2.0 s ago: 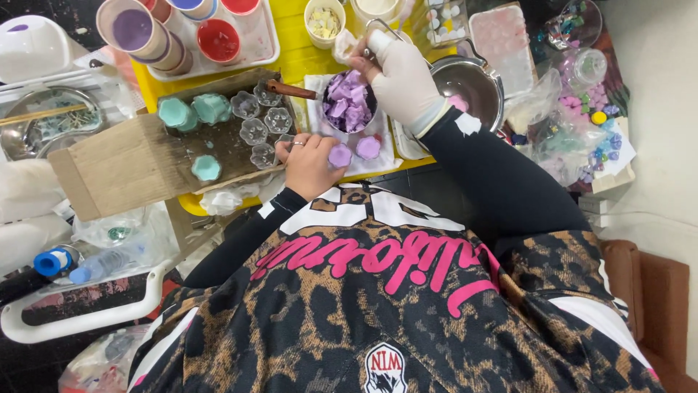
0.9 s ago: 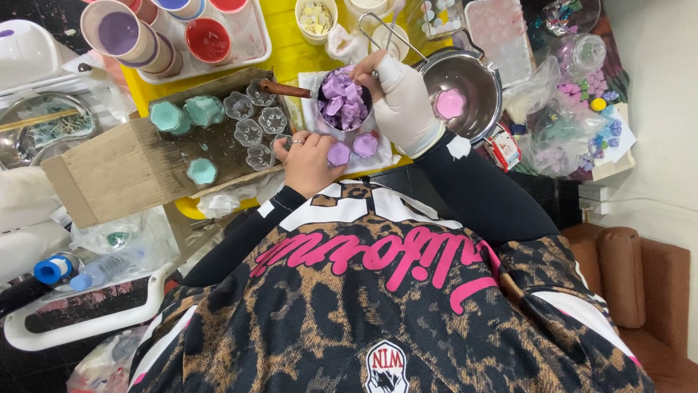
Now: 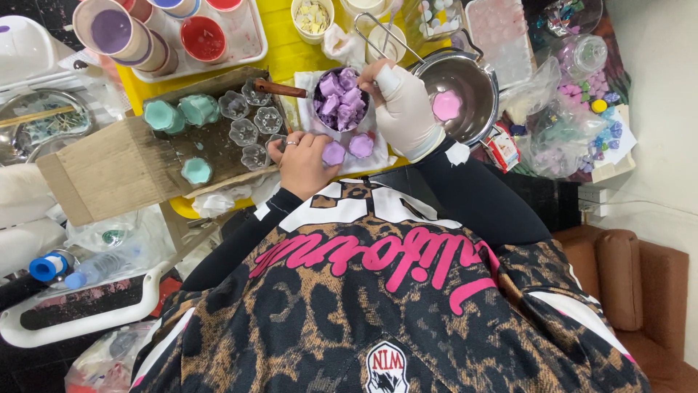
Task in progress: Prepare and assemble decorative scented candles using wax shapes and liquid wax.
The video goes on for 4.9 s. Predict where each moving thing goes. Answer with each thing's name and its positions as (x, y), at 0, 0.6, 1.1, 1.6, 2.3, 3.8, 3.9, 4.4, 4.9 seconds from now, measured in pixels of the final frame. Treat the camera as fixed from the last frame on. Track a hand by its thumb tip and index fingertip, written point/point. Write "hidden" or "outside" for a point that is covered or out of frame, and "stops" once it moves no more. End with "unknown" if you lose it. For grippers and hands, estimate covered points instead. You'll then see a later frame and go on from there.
thin metal pick: (368, 83) (374, 96) (371, 119) (354, 129) (360, 151) hidden hidden hidden (350, 148)
right hand: (368, 82)/(366, 80) (378, 91)/(376, 91) (376, 112)/(374, 113) (364, 123)/(361, 120) (375, 158)/(369, 154) (336, 166)/(341, 167) (335, 170)/(341, 169) (347, 172)/(348, 170) (376, 154)/(368, 156)

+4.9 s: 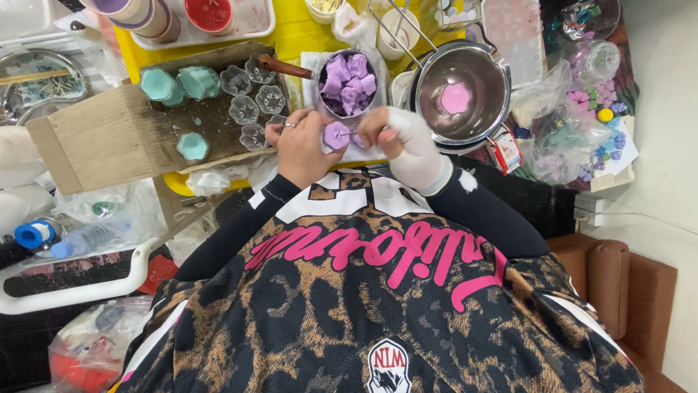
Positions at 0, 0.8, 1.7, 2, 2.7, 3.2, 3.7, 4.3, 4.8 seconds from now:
clear flower-shaped cup: (335, 138) (330, 115) (328, 142) stops
purple wax flower: (337, 134) (357, 79) (345, 87) (353, 90) (352, 89) (351, 90) (349, 93) (348, 83) (348, 81)
thin metal pick: (356, 133) (396, 84) (360, 129) (365, 130) (369, 125) (377, 124) (376, 128) (386, 118) (386, 119)
left hand: (342, 149)/(328, 125) (344, 127)/(322, 102) (336, 164)/(322, 124) (340, 114)/(344, 88) (344, 99)/(348, 81) (347, 105)/(347, 79) (343, 107)/(344, 83) (354, 102)/(362, 91) (359, 105)/(365, 105)
right hand: (383, 140)/(374, 143) (451, 94)/(433, 96) (372, 171)/(359, 162) (383, 167)/(364, 158) (382, 165)/(371, 161) (385, 161)/(383, 159) (385, 162)/(380, 161) (393, 129)/(395, 127) (394, 130)/(390, 125)

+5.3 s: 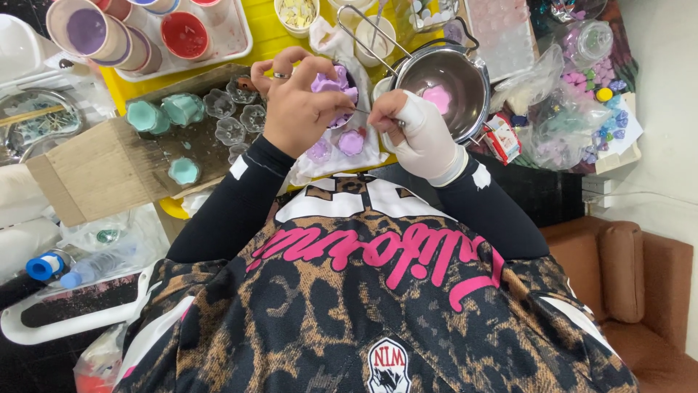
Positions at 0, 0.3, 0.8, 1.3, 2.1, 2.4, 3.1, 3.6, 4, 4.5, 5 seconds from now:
thin metal pick: (369, 112) (377, 110) (383, 111) (380, 116) (375, 112) (357, 120) stops
left hand: (341, 104)/(348, 108) (337, 105)/(340, 107) (341, 111)/(340, 109) (337, 111)/(336, 111) (325, 129)/(327, 113) (315, 146)/(319, 123) (303, 147)/(315, 129) (295, 156)/(311, 137) (307, 152)/(321, 127) (297, 152)/(312, 129) (322, 128)/(281, 70)
right hand: (385, 123)/(377, 119) (391, 116)/(389, 115) (402, 114)/(404, 115) (403, 123)/(402, 124) (398, 121)/(395, 124) (381, 139)/(374, 139) (383, 145)/(375, 144) (383, 146)/(376, 144) (383, 144)/(374, 140) stops

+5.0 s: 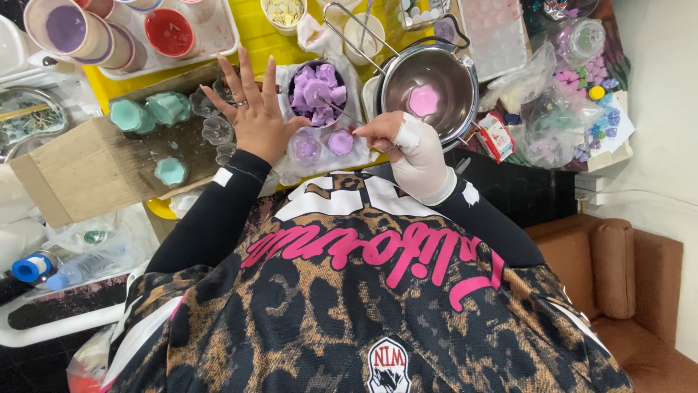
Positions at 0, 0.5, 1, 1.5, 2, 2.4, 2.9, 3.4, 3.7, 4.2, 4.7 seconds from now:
clear flower-shaped cup: (305, 147) (305, 147) (305, 147) (305, 147) (303, 147) (302, 148) (264, 142) (244, 155) (234, 152) (246, 144) (267, 130)
thin metal pick: (347, 115) (348, 116) (350, 118) (352, 120) (363, 117) (358, 120) (323, 154) (303, 132) (297, 117) stops
left hand: (312, 125)/(269, 66) (308, 127)/(266, 63) (307, 132)/(263, 66) (269, 168)/(264, 97) (306, 171)/(293, 130) (310, 159)/(301, 133) (283, 151)/(256, 128) (266, 164)/(235, 140) (263, 168)/(233, 136) (265, 170)/(250, 122) (288, 160)/(264, 110)
right hand: (373, 140)/(363, 133) (373, 142)/(361, 135) (378, 143)/(367, 137) (390, 152)/(376, 141) (401, 142)/(396, 127) (398, 150)/(395, 142) (353, 183)/(336, 178) (310, 178)/(292, 169) (296, 183)/(282, 161) (371, 102)/(375, 94) outside

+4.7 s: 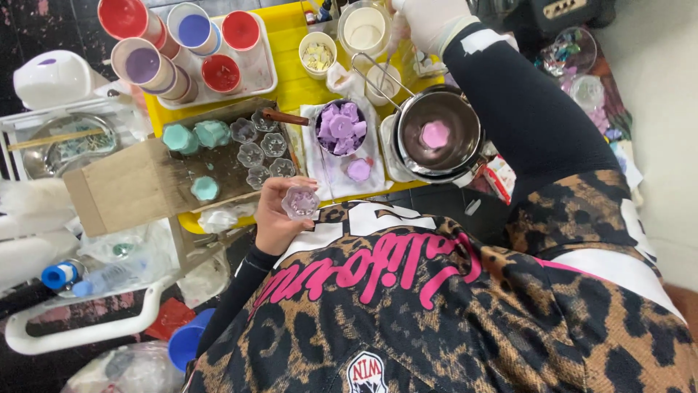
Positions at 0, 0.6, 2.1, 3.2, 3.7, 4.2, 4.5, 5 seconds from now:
clear flower-shaped cup: (300, 203) (306, 190) (312, 178) (309, 142) (308, 170) (305, 178) (308, 184) (312, 185)
pink-handled craft tool: hidden (388, 41) (386, 219) (365, 179) (361, 219) (354, 226) stops
left hand: (316, 228)/(297, 183) (318, 213)/(304, 177) (289, 193)/(317, 159) (293, 154)/(306, 126) (289, 175)/(319, 151) (276, 179)/(316, 162) (276, 180)/(320, 168) (282, 183)/(325, 171)
right hand: (398, 38)/(398, 24) (404, 28)/outside (391, 241)/(409, 228) (368, 192)/(374, 187) (359, 238)/(365, 239) (358, 248)/(357, 249) (359, 252)/(363, 257) (360, 250)/(363, 252)

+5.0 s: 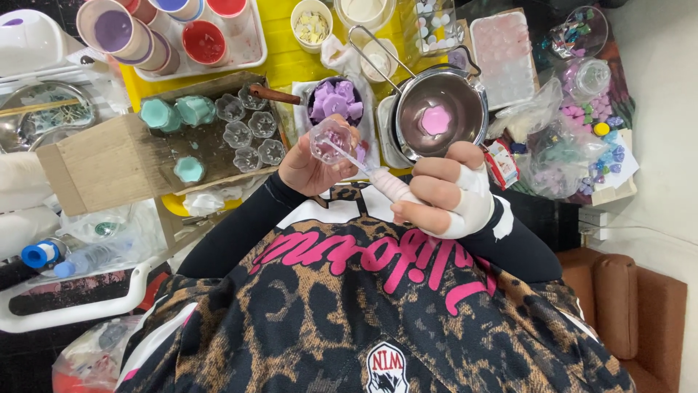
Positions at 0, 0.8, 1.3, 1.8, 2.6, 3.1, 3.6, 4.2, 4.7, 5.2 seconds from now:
clear flower-shaped cup: (330, 142) (337, 133) (336, 142) (333, 137) (311, 111) (317, 122) (317, 122) (320, 123) (329, 133) (342, 149)
pink-handled craft tool: (387, 183) (399, 178) (391, 183) (405, 173) (427, 141) (403, 145) (405, 146) (398, 147) (397, 142) (386, 149)
left hand: (298, 138)/(344, 127) (333, 159)/(336, 109) (342, 172)/(326, 124) (343, 168)/(330, 113) (314, 127)/(315, 87) (322, 150)/(319, 106) (320, 150)/(319, 104) (324, 151)/(323, 105) (336, 163)/(332, 116) (348, 182)/(346, 139)
right hand: (387, 209)/(397, 208) (397, 204)/(411, 202) (392, 206)/(400, 207) (402, 195)/(416, 195) (428, 161)/(448, 156) (400, 167)/(409, 162) (403, 165)/(411, 161) (399, 165)/(405, 161) (396, 158)/(404, 155) (385, 167)/(385, 165)

